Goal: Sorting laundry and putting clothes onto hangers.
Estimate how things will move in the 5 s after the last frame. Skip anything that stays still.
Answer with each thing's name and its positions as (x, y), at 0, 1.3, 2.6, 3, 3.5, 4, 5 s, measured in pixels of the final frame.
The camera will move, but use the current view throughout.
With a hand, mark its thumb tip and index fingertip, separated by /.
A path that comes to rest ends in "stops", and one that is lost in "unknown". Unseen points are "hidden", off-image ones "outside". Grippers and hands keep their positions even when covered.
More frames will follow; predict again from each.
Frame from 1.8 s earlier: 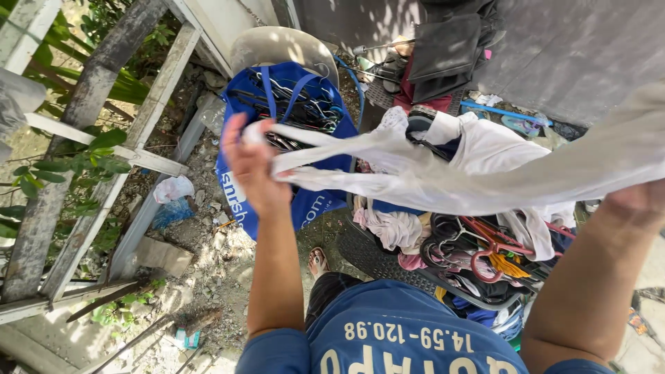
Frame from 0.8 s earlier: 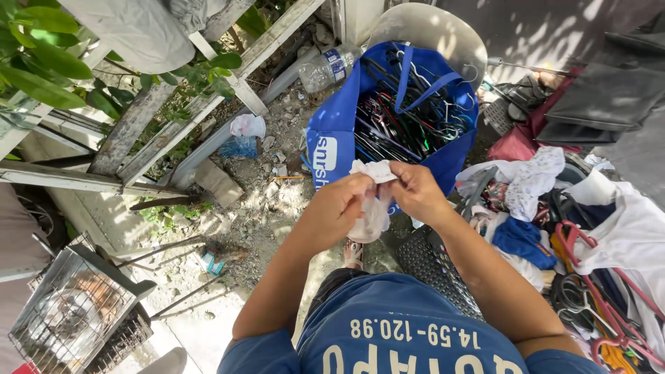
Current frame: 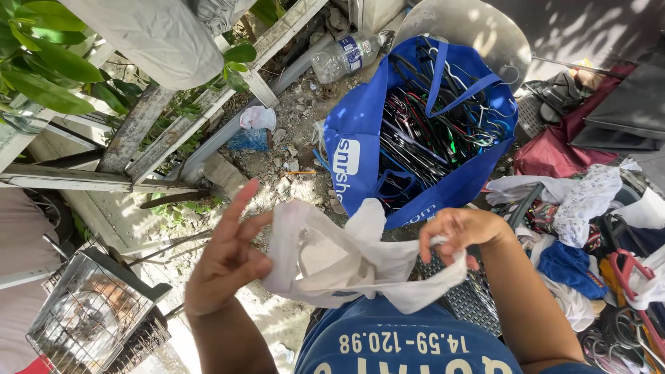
white tank top: (348, 260) (361, 174) (372, 190) (384, 173) (438, 176) (500, 161) outside
black plastic hanger: hidden (466, 127) (464, 149) (387, 99) (465, 110) (613, 60) outside
left hand: (268, 265)/(262, 195) (364, 156)/(342, 97) (400, 132)/(391, 127) (325, 81)/(318, 82) (415, 85)/(405, 83) (481, 136)/(457, 96) outside
right hand: (448, 249)/(430, 257) (505, 96)/(505, 92) (392, 178)/(387, 172) (482, 171)/(475, 172) (534, 143)/(547, 104) outside/(657, 127) outside

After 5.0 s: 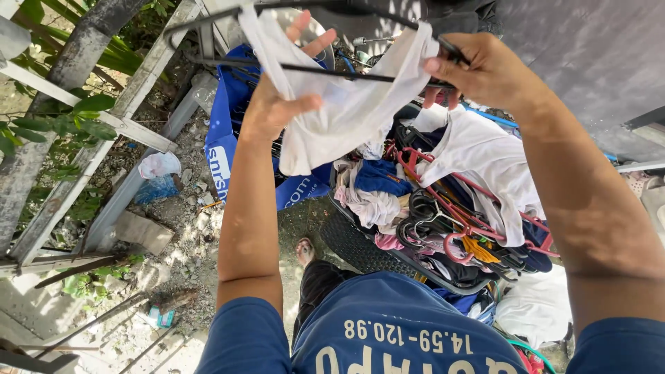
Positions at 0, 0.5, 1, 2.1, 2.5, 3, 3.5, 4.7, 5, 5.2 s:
white tank top: (338, 109) (440, 58) (623, 90) (502, 155) (502, 155) (521, 145) (522, 142) (538, 127) (539, 117) (526, 112)
black plastic hanger: (332, 36) (613, 29) hidden (456, 177) (453, 171) hidden hidden hidden hidden hidden
bundle of clothes on hangers: (473, 192) (473, 192) (473, 192) (473, 192) (484, 183) (491, 173) (499, 160) (586, 108) (574, 95) (565, 77)
gray laundry basket with clothes: (416, 213) (416, 213) (416, 213) (416, 213) (416, 213) (416, 213) (416, 213) (431, 205) (425, 210) (411, 224)
left hand: (321, 101)/(320, 36) (379, 55)/(364, 45) (502, 22)/(501, 17) (428, 153)/(420, 143) (417, 146)/(411, 137) (422, 221)/(449, 201) (447, 198)/(450, 184) (420, 122)/(408, 109) (390, 118)/(394, 115) (360, 144)/(363, 139)
right hand: (427, 64)/(421, 70) (595, 55)/(581, 68) outside/(662, 202) (457, 240)/(469, 203) (455, 234)/(468, 181) (491, 201)/(493, 171) (475, 224)/(502, 183) (623, 154)/(662, 137) (632, 127)/outside (620, 96)/(657, 66)

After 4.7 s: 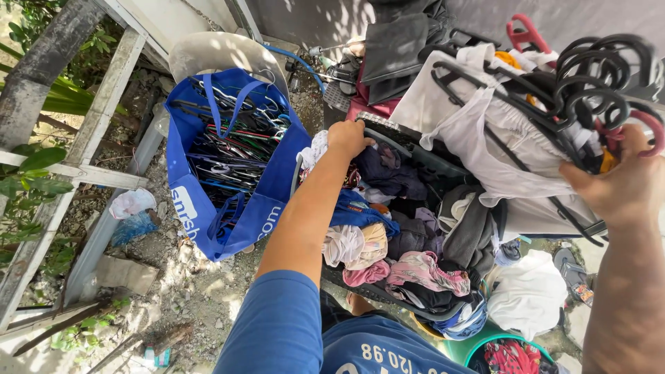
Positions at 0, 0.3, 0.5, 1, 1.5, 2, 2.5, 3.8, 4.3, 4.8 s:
white tank top: (483, 145) (483, 133) (469, 131) (452, 134) (424, 148) (397, 151) (440, 148) (441, 145) (440, 151) (438, 151)
bundle of clothes on hangers: (525, 125) (512, 111) (498, 98) (469, 110) (431, 137) (397, 143) (420, 166) (422, 163) (420, 168) (425, 162)
gray laundry basket with clothes: (400, 218) (391, 227) (378, 244) (344, 277) (343, 275) (332, 264) (332, 273) (327, 293) (338, 287) (338, 287)
left hand: (373, 142)/(359, 131) (340, 144)/(344, 140) (314, 175)/(317, 169) (254, 245)/(250, 236) (252, 230)/(240, 237) (229, 276)/(219, 281) (229, 295)/(220, 302) (221, 334)/(218, 343) (324, 179)/(316, 165) (376, 127)/(329, 130)
right hand: (566, 169)/(600, 150) (572, 138)/(603, 112) (555, 110)/(584, 80) (533, 132)/(535, 121) (461, 166)/(491, 135) (432, 170)/(440, 131) (426, 206)/(429, 181) (414, 199)/(418, 185) (504, 146)/(502, 176) (474, 152)/(466, 156)

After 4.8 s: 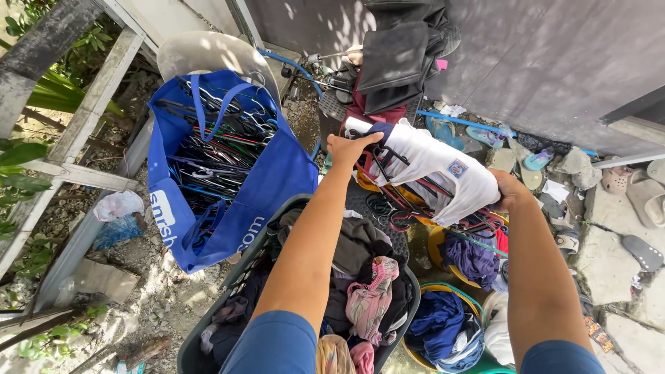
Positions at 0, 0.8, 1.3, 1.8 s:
left hand: (378, 137)/(330, 137) (346, 141)/(343, 141) (392, 137)/(368, 124) (385, 127)/(368, 131)
right hand: (479, 169)/(471, 173) (503, 160)/(504, 152) (491, 173)/(489, 180) (494, 152)/(506, 143)

